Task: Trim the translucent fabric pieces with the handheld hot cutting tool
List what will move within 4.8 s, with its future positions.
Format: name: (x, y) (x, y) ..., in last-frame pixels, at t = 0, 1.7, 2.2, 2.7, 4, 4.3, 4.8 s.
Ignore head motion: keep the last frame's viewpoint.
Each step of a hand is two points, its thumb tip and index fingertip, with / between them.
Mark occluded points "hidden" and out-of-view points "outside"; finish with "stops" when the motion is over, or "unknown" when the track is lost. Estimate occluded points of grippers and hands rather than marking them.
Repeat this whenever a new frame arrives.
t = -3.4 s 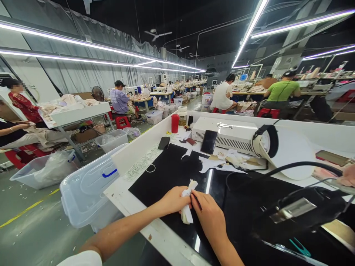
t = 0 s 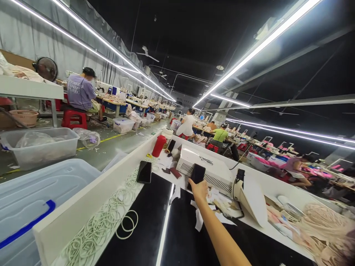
right hand: (195, 178)/(200, 178) (196, 174)/(202, 172) outside outside (257, 264)/(258, 257) (256, 241)/(259, 236) unknown

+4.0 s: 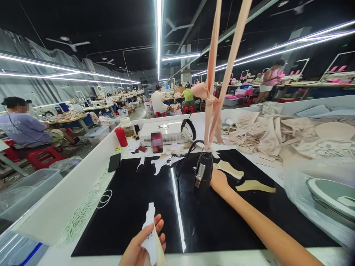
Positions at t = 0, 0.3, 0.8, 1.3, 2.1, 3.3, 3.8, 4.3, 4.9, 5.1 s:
narrow bundle of pale fabric pieces with white label: (150, 233) (149, 231) (157, 231) (160, 236) (158, 242) (136, 205) stops
stack of cream Y-shaped fabric pieces: (160, 253) (158, 248) hidden hidden (179, 228) (175, 233) (170, 232) (180, 246) (229, 201) (228, 177)
left hand: (155, 223)/(156, 215) (154, 222)/(156, 213) (160, 214)/(164, 213) (158, 214)/(168, 216) (169, 234)/(170, 220) (167, 231)/(174, 228) (169, 228)/(173, 225) (177, 239)/(174, 247) (170, 226)/(171, 237) (170, 226)/(171, 236)
right hand: (200, 172)/(202, 168) (196, 161)/(199, 157) (212, 224)/(200, 211) (169, 244)/(165, 230) (180, 225)/(178, 224) (187, 240)/(183, 225) (183, 241)/(180, 232) (189, 245)/(192, 254) (236, 199)/(237, 205) (234, 183)/(234, 189)

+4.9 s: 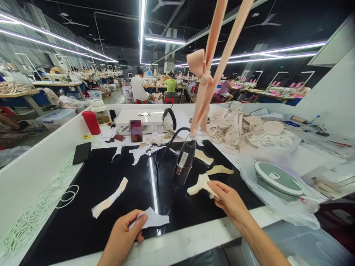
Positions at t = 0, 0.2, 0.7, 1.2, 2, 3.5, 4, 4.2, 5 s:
narrow bundle of pale fabric pieces with white label: (110, 199) (110, 199) (110, 199) (110, 199) (118, 194) (118, 211) (123, 221) (125, 218) (132, 223)
stack of cream Y-shaped fabric pieces: (202, 185) (202, 164) (193, 192) stops
white Y-shaped paper pattern: (151, 219) (152, 219) (151, 219) (150, 235) (135, 192) (120, 182) stops
left hand: (148, 214)/(148, 224) (148, 215)/(148, 223) (146, 214)/(145, 229) (147, 227)/(144, 245) (114, 202)/(118, 194) (100, 212)/(111, 205) (129, 218)/(138, 210) (135, 221)/(137, 224) (137, 230)/(139, 236)
right hand: (208, 183)/(207, 187) (207, 169)/(206, 174) (199, 200)/(200, 194) (154, 229)/(151, 229) (141, 188)/(142, 187) (134, 211)/(133, 215) (137, 235)/(137, 234) (143, 225)/(137, 219) (140, 228)/(137, 224)

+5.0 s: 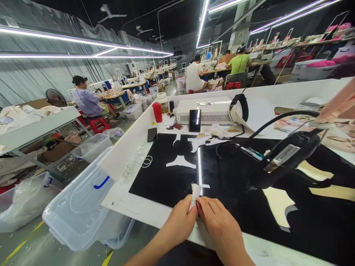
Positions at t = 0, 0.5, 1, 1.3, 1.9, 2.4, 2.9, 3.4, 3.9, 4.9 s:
narrow bundle of pale fabric pieces with white label: (195, 198) (199, 197) (202, 205) (201, 218) (196, 190) (201, 207) (201, 202) (192, 189) (192, 210) (156, 192)
left hand: (198, 206)/(199, 211) (203, 210)/(203, 201) (204, 220)/(206, 208) (199, 229)/(203, 219) (190, 195)/(196, 198) (203, 218)/(206, 210) (192, 209)/(199, 208) (189, 198)/(193, 199) (190, 226)/(197, 211) (150, 202)/(161, 190)
right hand: (203, 205)/(198, 200) (202, 206)/(201, 206) (207, 202)/(207, 205) (206, 203)/(209, 212) (202, 206)/(202, 211) (207, 200)/(205, 201) (208, 199)/(210, 207) (200, 209)/(197, 211) (214, 189)/(214, 194) (157, 195)/(149, 185)

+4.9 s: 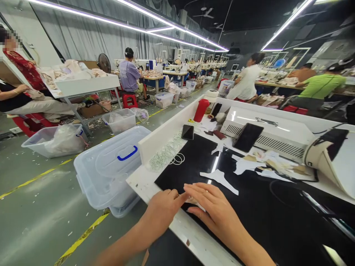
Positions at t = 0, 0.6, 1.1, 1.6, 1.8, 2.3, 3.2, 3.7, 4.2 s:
narrow bundle of pale fabric pieces with white label: (190, 199) (218, 222) (224, 234) (224, 233) (226, 233) (225, 235) (222, 239) (225, 247) (222, 242)
left hand: (174, 202)/(188, 195) (207, 219)/(213, 208) (217, 238)/(228, 233) (227, 248)/(226, 235) (229, 242)/(227, 240) (229, 229)/(219, 242) (220, 223)/(211, 238) (223, 231)/(223, 243) (223, 228)/(220, 240)
right hand: (194, 204)/(187, 189) (238, 240)/(226, 232) (247, 252)/(231, 243) (249, 253)/(233, 246) (249, 254)/(233, 247) (242, 251)/(230, 241) (242, 244)/(239, 239) (238, 240)/(220, 228) (236, 243)/(233, 245)

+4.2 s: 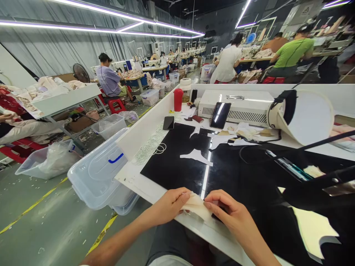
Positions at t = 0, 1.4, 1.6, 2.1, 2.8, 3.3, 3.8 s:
narrow bundle of pale fabric pieces with white label: (196, 205) (202, 213) (203, 214) (201, 211) (201, 212) (194, 207) (203, 210)
left hand: (193, 194)/(195, 205) (191, 211)/(198, 210) (191, 214)/(200, 212) (198, 208)/(197, 210) (200, 213)/(197, 212) (198, 217)/(199, 215) (204, 219)/(198, 217)
right hand: (206, 203)/(206, 206) (211, 198)/(207, 218) (208, 199)/(206, 214) (213, 213)/(210, 215) (217, 218)/(213, 219) (202, 209)/(197, 210) (207, 200)/(203, 206)

